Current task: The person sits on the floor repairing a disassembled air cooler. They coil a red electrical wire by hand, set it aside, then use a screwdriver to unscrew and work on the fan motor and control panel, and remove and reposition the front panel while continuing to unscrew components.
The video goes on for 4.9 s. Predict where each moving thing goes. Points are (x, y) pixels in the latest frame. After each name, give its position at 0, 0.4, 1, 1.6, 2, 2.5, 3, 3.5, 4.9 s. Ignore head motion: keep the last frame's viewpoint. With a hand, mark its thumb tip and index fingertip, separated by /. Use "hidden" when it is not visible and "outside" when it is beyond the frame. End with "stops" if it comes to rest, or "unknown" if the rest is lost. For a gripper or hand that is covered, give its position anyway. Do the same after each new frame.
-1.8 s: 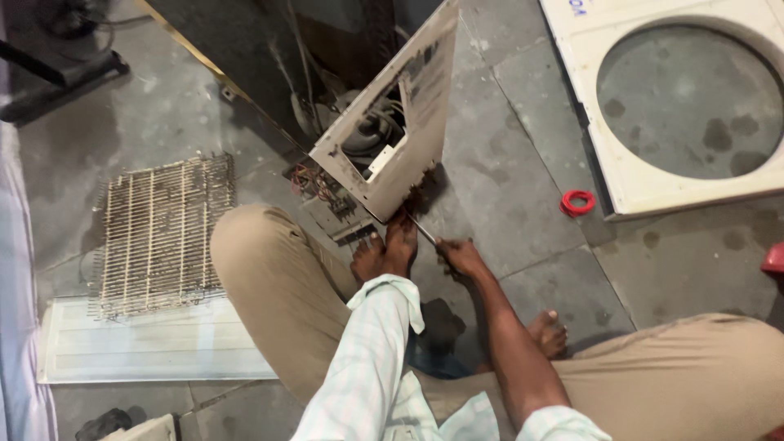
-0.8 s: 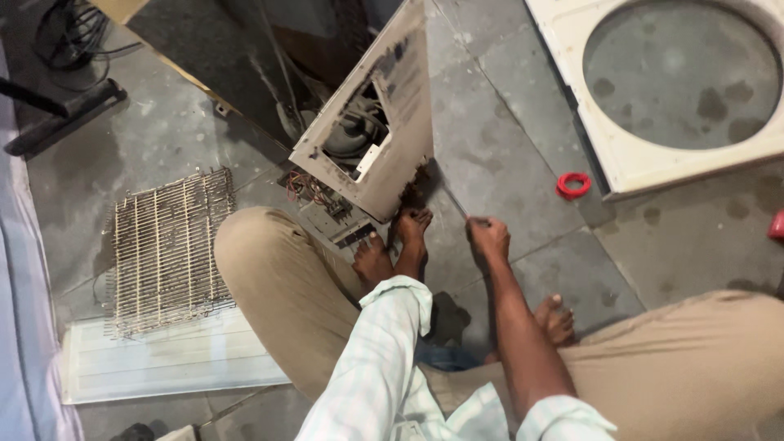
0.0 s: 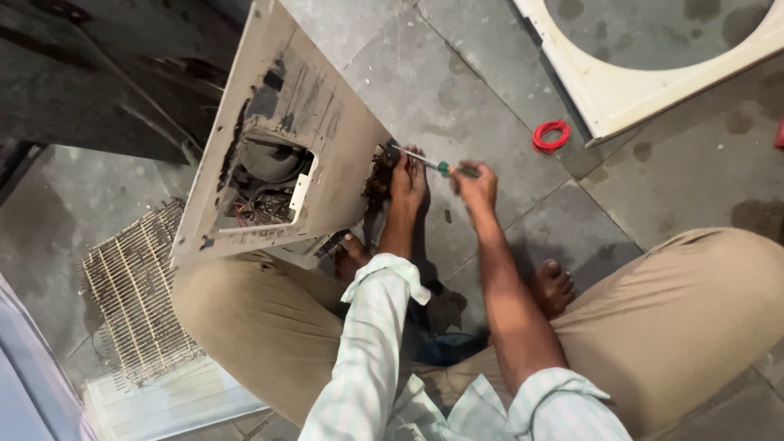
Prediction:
green-handled screwdriver: (436, 165) (442, 159) (441, 158) (441, 159) (443, 154) (443, 158) (445, 147) stops
left hand: (397, 125)/(409, 119) (391, 126)/(400, 118) (394, 125)/(391, 118) (396, 125)/(394, 119) (395, 123)/(396, 116) (398, 126)/(400, 119) (394, 121)/(400, 113) (390, 119)/(392, 114) (394, 123)/(390, 115)
right hand: (438, 149)/(450, 141) (456, 130)/(459, 136) (456, 128)/(459, 136) (461, 128)/(460, 138) (500, 136)/(488, 124) (493, 139)/(488, 143) (496, 121)/(492, 131) (502, 130)/(498, 139) (507, 121)/(497, 144)

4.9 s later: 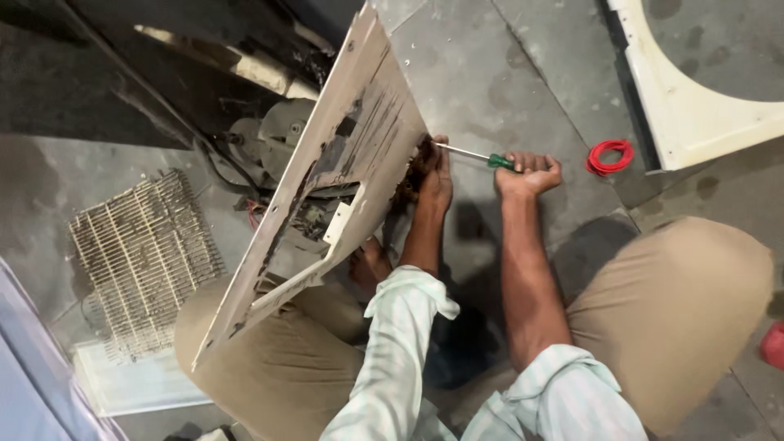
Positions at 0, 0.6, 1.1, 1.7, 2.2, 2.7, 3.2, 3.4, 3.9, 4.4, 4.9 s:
right hand: (566, 135)/(549, 160) (565, 141)/(553, 165) (562, 143)/(549, 155) (569, 139)/(558, 149) (582, 140)/(562, 141) (576, 138)/(561, 143) (577, 135)/(563, 150) (560, 128)/(545, 137) (469, 159)/(482, 160) (472, 154)/(482, 156) (470, 151)/(484, 161)

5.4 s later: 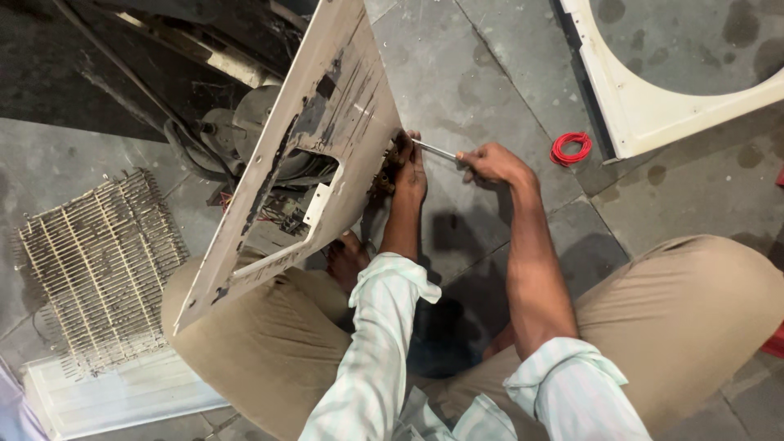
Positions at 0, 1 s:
right hand: (440, 145)/(451, 156) (434, 156)/(438, 170)

